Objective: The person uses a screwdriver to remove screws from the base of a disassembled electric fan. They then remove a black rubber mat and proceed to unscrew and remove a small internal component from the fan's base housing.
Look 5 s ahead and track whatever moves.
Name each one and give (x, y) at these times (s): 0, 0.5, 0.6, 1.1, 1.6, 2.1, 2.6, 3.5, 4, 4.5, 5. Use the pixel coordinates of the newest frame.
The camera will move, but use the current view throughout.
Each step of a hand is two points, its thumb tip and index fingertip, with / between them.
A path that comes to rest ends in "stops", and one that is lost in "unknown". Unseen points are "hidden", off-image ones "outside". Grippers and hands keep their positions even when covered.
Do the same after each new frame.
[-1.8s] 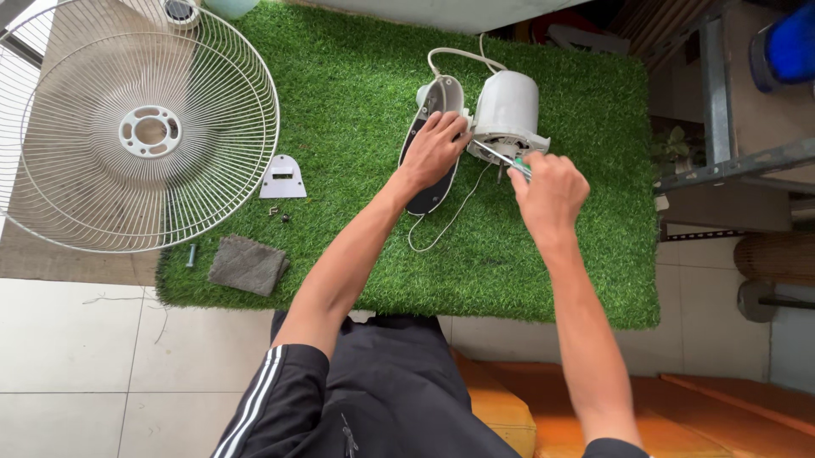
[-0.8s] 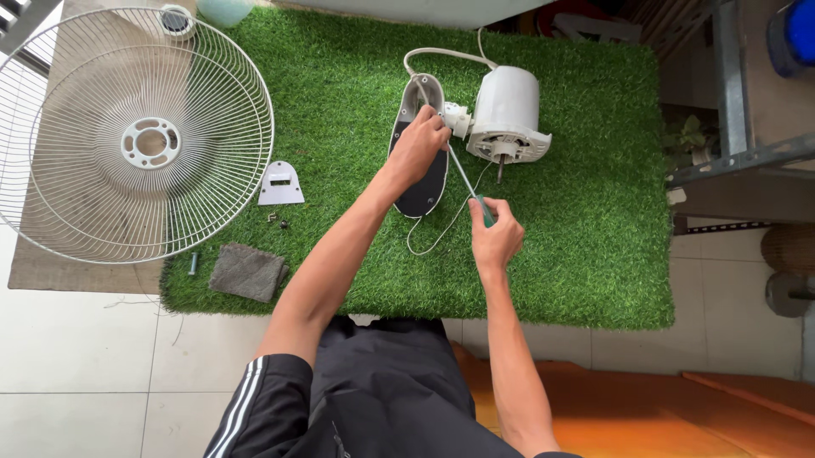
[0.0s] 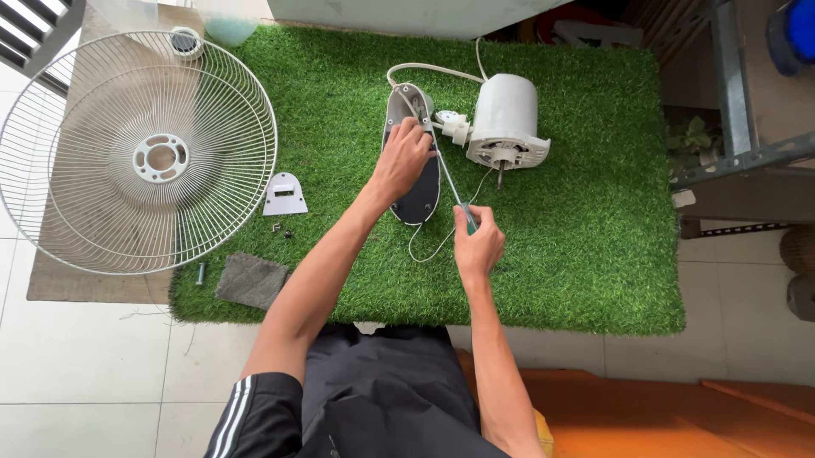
green-handled screwdriver: (458, 200) (459, 199) (460, 199) (457, 196) (457, 198) (456, 195) (455, 196) (440, 210) (370, 241) stops
small screw with black rubber foot: hidden hidden hidden hidden hidden hidden hidden (384, 193) (313, 239) (289, 249) (288, 251)
left hand: (434, 153)/(426, 142) (433, 150)/(431, 139) (431, 151)/(432, 140) (430, 145)/(423, 139) (419, 150)/(425, 138) (421, 158)/(422, 132) (421, 146)/(415, 139) (377, 197)/(379, 188) (305, 244)/(303, 234) (285, 259)/(281, 254) (289, 264)/(275, 253)
right hand: (457, 209)/(469, 212) (458, 208)/(470, 212) (458, 207)/(470, 211) (457, 207)/(469, 211) (456, 206)/(468, 209) (456, 206)/(468, 211) (455, 207)/(467, 213) (442, 221)/(448, 218) (370, 251)/(377, 239) (371, 256)/(380, 247) (374, 256)/(382, 246)

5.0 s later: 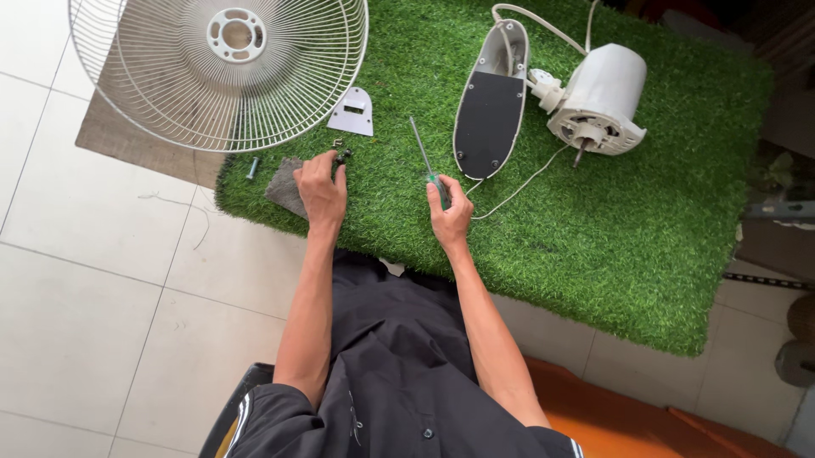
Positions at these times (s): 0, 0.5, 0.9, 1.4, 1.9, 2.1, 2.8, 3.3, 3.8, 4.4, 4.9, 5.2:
green-handled screwdriver: (429, 172) (430, 173) (455, 179) (513, 210) (514, 209) (512, 206) (509, 195) (503, 189) (511, 195) (505, 188) (505, 190) (510, 196)
white fan base housing with black plate: (492, 104) (492, 104) (492, 104) (499, 104) (504, 101) (508, 103) (516, 105) (512, 103) (511, 98) (508, 100) stops
left hand: (343, 168)/(333, 152) (343, 164)/(341, 157) (426, 158)/(417, 139) (477, 154)/(457, 117) (480, 161)/(463, 112) (480, 163)/(463, 113) (476, 160)/(475, 108) (472, 157)/(474, 111) (479, 152)/(466, 90) (487, 128)/(477, 90) (483, 127)/(472, 95) (486, 128)/(472, 96)
right hand: (429, 185)/(437, 178) (429, 185)/(437, 180) (455, 201)/(456, 183) (517, 230)/(526, 212) (515, 225)/(527, 209) (512, 222)/(523, 207) (507, 204)/(515, 194) (506, 207)/(507, 185) (508, 210)/(515, 197) (505, 197)/(508, 192) (500, 199)/(517, 192) (511, 204)/(508, 206)

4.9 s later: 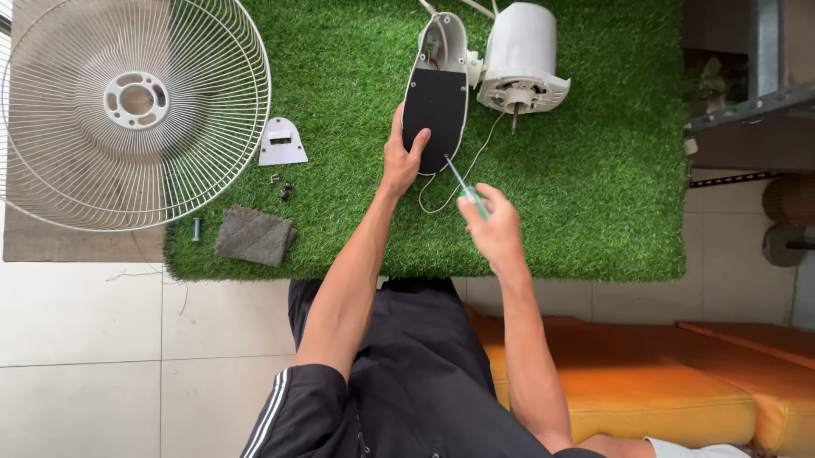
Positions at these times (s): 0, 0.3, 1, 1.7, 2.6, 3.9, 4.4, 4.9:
right hand: (463, 203)/(478, 188) (475, 204)/(473, 204) (475, 198)/(478, 194) (471, 190)/(480, 203) (470, 195)/(473, 200) (451, 205)/(465, 188) (463, 200)/(471, 207) (464, 205)/(476, 184)

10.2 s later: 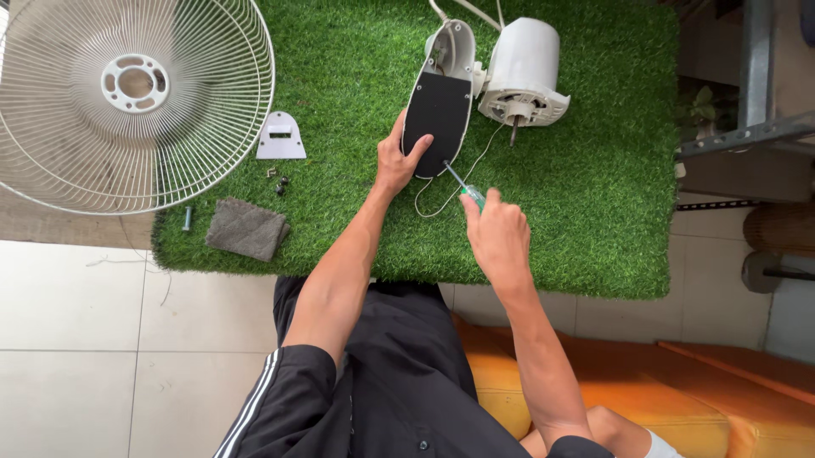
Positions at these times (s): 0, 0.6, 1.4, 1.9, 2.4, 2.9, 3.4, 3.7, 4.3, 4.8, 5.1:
right hand: (467, 201)/(488, 201) (451, 201)/(471, 195) (470, 206)/(484, 182) (470, 204)/(476, 189) (475, 199)/(482, 211) (449, 209)/(468, 188) (464, 206)/(470, 188) (464, 199)/(469, 191) (472, 207)/(478, 192) (470, 196)/(482, 201) (474, 201)/(479, 196)

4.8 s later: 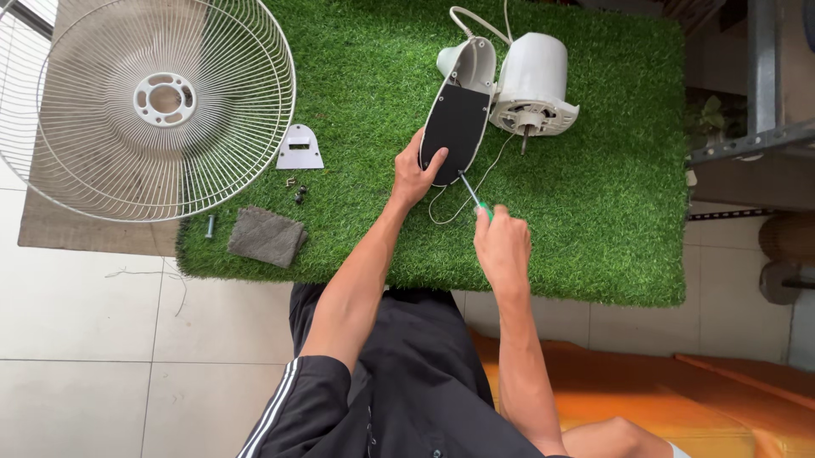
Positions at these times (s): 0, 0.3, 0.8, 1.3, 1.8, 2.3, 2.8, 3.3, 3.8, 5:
green-handled screwdriver: (480, 205) (483, 203) (482, 209) (483, 209) (485, 210) (485, 210) (483, 211) (485, 210) (428, 217) (439, 216)
small screw with black rubber foot: (460, 172) (459, 170) (459, 171) (460, 171) (458, 171) (459, 169) (462, 175) (452, 171) (375, 177) (282, 210)
left hand: (444, 150)/(431, 125) (444, 150)/(426, 121) (441, 147)/(429, 121) (440, 148)/(430, 124) (439, 149)/(427, 124) (435, 162)/(426, 133) (456, 179)/(464, 172) (451, 178)/(454, 166) (373, 177)/(374, 167) (278, 213)/(278, 202)
right hand: (482, 207)/(493, 212) (485, 212)/(491, 207) (486, 220)/(490, 213) (485, 218)/(490, 216) (491, 221)/(493, 208) (488, 229)/(497, 212) (487, 224)/(493, 208) (490, 226)/(499, 209) (441, 233)/(446, 215) (448, 230)/(454, 216)

